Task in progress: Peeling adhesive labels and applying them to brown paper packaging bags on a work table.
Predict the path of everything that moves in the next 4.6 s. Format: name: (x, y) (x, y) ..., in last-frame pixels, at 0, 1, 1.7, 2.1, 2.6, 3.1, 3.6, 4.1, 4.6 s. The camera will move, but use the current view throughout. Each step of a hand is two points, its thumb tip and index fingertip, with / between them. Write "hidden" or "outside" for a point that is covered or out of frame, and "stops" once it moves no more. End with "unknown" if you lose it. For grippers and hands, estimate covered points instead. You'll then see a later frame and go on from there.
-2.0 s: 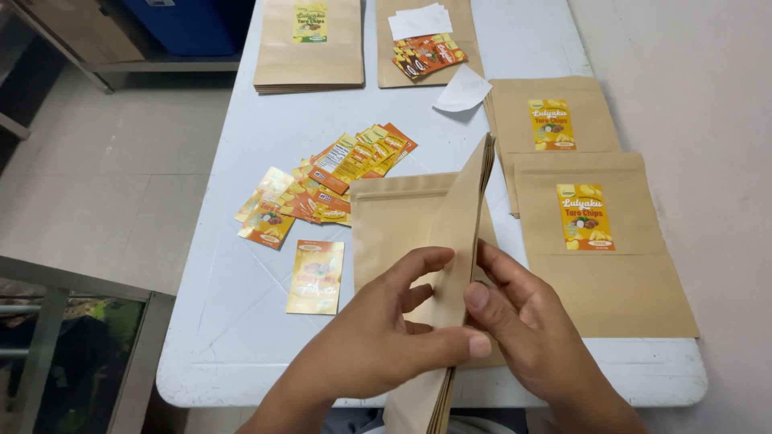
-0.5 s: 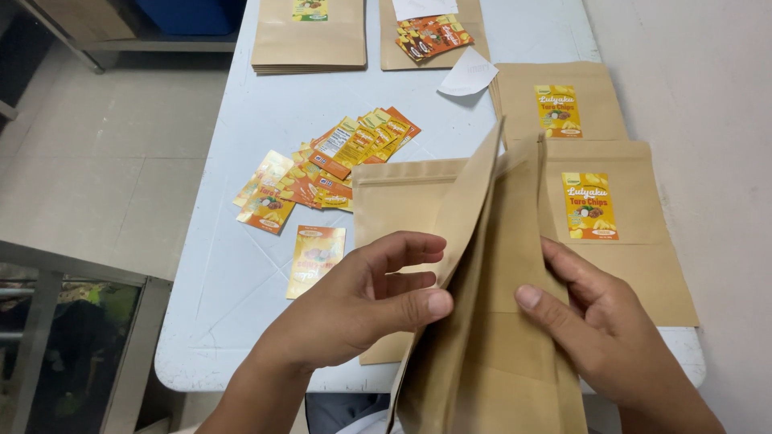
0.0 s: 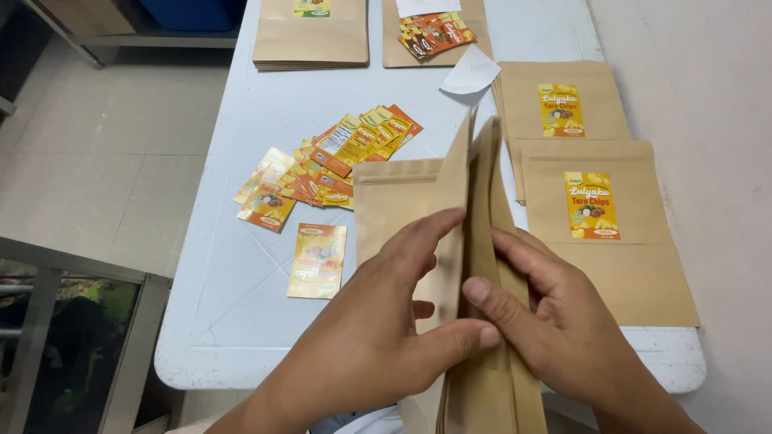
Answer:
stack of brown paper bags: (476, 283) (463, 287) (466, 282) (471, 282) (473, 282) (456, 282) (448, 282) (463, 285) (447, 281)
left hand: (485, 332)/(466, 216) (487, 333)/(447, 307) (477, 335)/(439, 201) (461, 314)/(427, 206) (422, 315)/(410, 213) (323, 283)/(360, 235) (367, 296)/(383, 247) (460, 346)/(424, 228) (312, 295)/(364, 232)
right hand: (475, 281)/(461, 230) (488, 278)/(473, 259) (467, 298)/(465, 280) (475, 297)/(473, 266) (492, 298)/(484, 259) (540, 295)/(532, 262) (526, 291)/(517, 260) (485, 291)/(481, 253) (525, 295)/(515, 262)

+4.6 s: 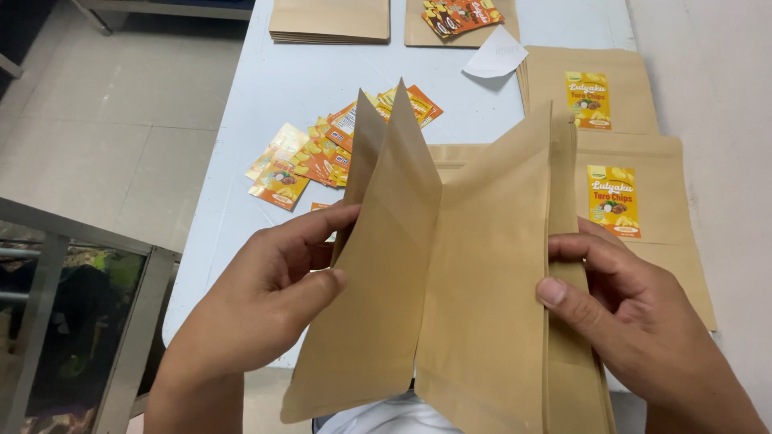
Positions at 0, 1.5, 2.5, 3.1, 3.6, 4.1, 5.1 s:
stack of brown paper bags: (470, 271) (473, 272) (486, 272) (477, 270) (527, 286) (518, 238) (452, 240)
plain brown paper bag: (439, 235) (439, 235) (439, 235) (439, 235) (439, 235) (439, 235) (449, 264)
left hand: (333, 278)/(388, 215) (358, 269)/(389, 230) (359, 280)/(354, 309) (353, 266)/(351, 187) (242, 240)/(329, 244) (521, 197)/(548, 148) (397, 234)/(381, 226)
right hand: (549, 290)/(538, 256) (546, 287)/(537, 255) (534, 289)/(525, 251) (552, 284)/(532, 249) (584, 263)/(550, 235) (728, 264)/(677, 239) (492, 250)/(509, 210)

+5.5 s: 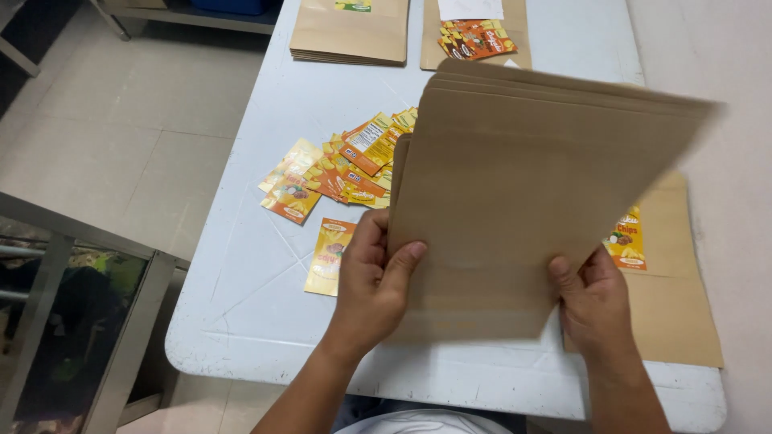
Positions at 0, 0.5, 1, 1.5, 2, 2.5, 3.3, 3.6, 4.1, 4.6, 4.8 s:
stack of brown paper bags: (507, 205) (539, 264) (481, 297) (465, 275) (460, 269) stops
plain brown paper bag: (476, 241) (548, 226) hidden hidden hidden hidden hidden hidden hidden hidden hidden
brown paper zip bag: (507, 211) (538, 305) (481, 297) (465, 275) (460, 269) stops
yellow taro chips label: (332, 257) (332, 257) (332, 257) (332, 257) (343, 256) (460, 309) (446, 294) (435, 298) (440, 305) stops
left hand: (415, 245)/(409, 230) (422, 281)/(396, 241) (417, 315)/(398, 279) (390, 308)/(382, 281) (353, 283)/(301, 226) (407, 304)/(433, 255) (435, 283)/(438, 279) (460, 298)/(441, 302) (467, 303)/(441, 310) stops
right hand: (553, 261)/(565, 229) (533, 278)/(561, 297) (527, 317)/(534, 298) (527, 300)/(536, 284) (511, 327)/(536, 293) (485, 318)/(509, 266) (452, 319)/(450, 301) (482, 308)/(488, 285) (484, 313)/(501, 295) (484, 312)/(508, 301) (482, 311)/(508, 303)

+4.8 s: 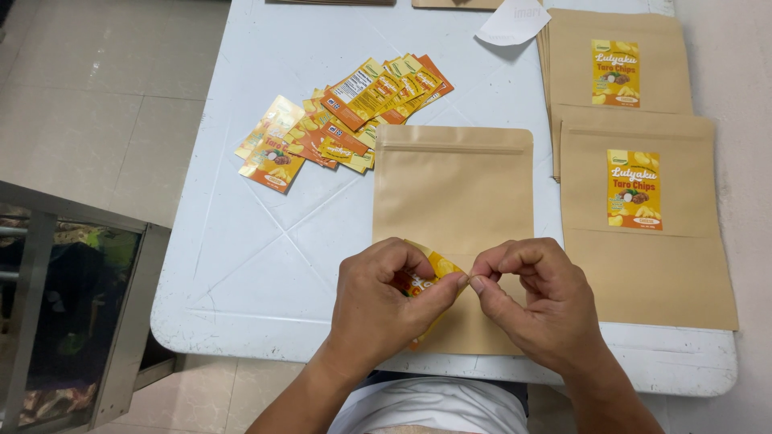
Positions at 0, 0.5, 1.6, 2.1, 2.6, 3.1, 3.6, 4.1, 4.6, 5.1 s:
yellow taro chips label: (429, 281) (428, 274) (431, 272) (449, 235) (450, 238) (464, 287) (463, 288) (457, 229) (453, 211) (454, 208)
left hand: (463, 276)/(427, 282) (460, 272)/(422, 283) (464, 265)/(425, 278) (466, 269)/(464, 261) (465, 271)/(464, 271) (450, 282)/(451, 286) (453, 282)/(421, 240) (453, 224)/(425, 156) (436, 216)/(419, 163) (445, 225)/(438, 198)
right hand: (477, 285)/(505, 277) (475, 283)/(505, 278) (482, 277)/(510, 270) (496, 265)/(529, 253) (484, 273)/(517, 266) (490, 263)/(511, 250) (463, 297)/(450, 281) (469, 228)/(466, 231) (464, 221)/(481, 222) (467, 224)/(487, 232)

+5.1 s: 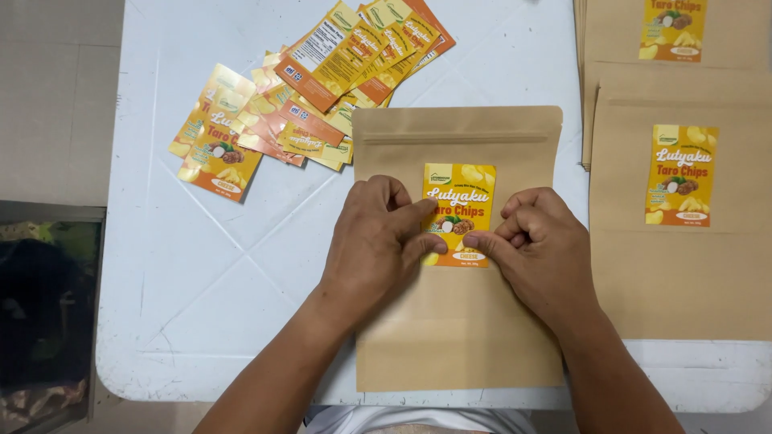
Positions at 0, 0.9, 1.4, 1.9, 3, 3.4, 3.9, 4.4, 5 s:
brown paper zip bag: (458, 247) (458, 247) (458, 247) (458, 247) (458, 247) (458, 247) (463, 261) (436, 277) (432, 271)
yellow taro chips label: (458, 215) (454, 216) (455, 214) (455, 215) (457, 222) (460, 220) (454, 206) (427, 235) (425, 236)
white label backing paper: hidden hidden hidden hidden hidden hidden (442, 212) (310, 232) outside
left hand: (447, 241)/(437, 203) (445, 242)/(435, 203) (446, 243)/(434, 203) (446, 245)/(434, 205) (437, 221)/(414, 205) (423, 219)/(417, 169) (427, 252)/(396, 188) (286, 264)/(278, 264) (562, 27)/outside
right hand: (473, 232)/(498, 240) (472, 232)/(497, 240) (470, 232)/(497, 240) (462, 209)/(504, 211) (478, 182)/(479, 172) (482, 182)/(477, 173) (479, 197)/(474, 191) (400, 286)/(397, 223) (403, 286)/(396, 230)

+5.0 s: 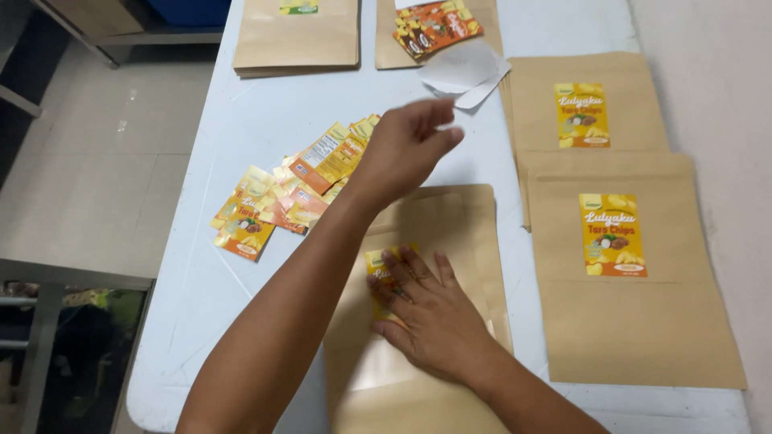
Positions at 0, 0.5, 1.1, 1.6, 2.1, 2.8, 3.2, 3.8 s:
brown paper zip bag: (404, 316) (401, 326) (400, 329) (400, 330) (402, 330) (415, 320) (419, 304) (610, 267)
yellow taro chips label: (393, 283) (389, 297) (389, 300) (390, 301) (392, 299) (404, 289) (414, 280) (605, 240)
left hand: (456, 136)/(447, 108) (345, 328)/(300, 286) (333, 328)/(305, 295) (327, 328)/(305, 296) (323, 339)/(308, 302) (328, 341)/(315, 298) (301, 331)/(306, 299) (335, 344)/(317, 303)
right hand: (375, 325)/(370, 279) (388, 334)/(376, 314) outside/(397, 405) outside/(394, 403) outside/(395, 404) outside/(400, 400) (480, 397)/(450, 358) (683, 406)/(649, 369)

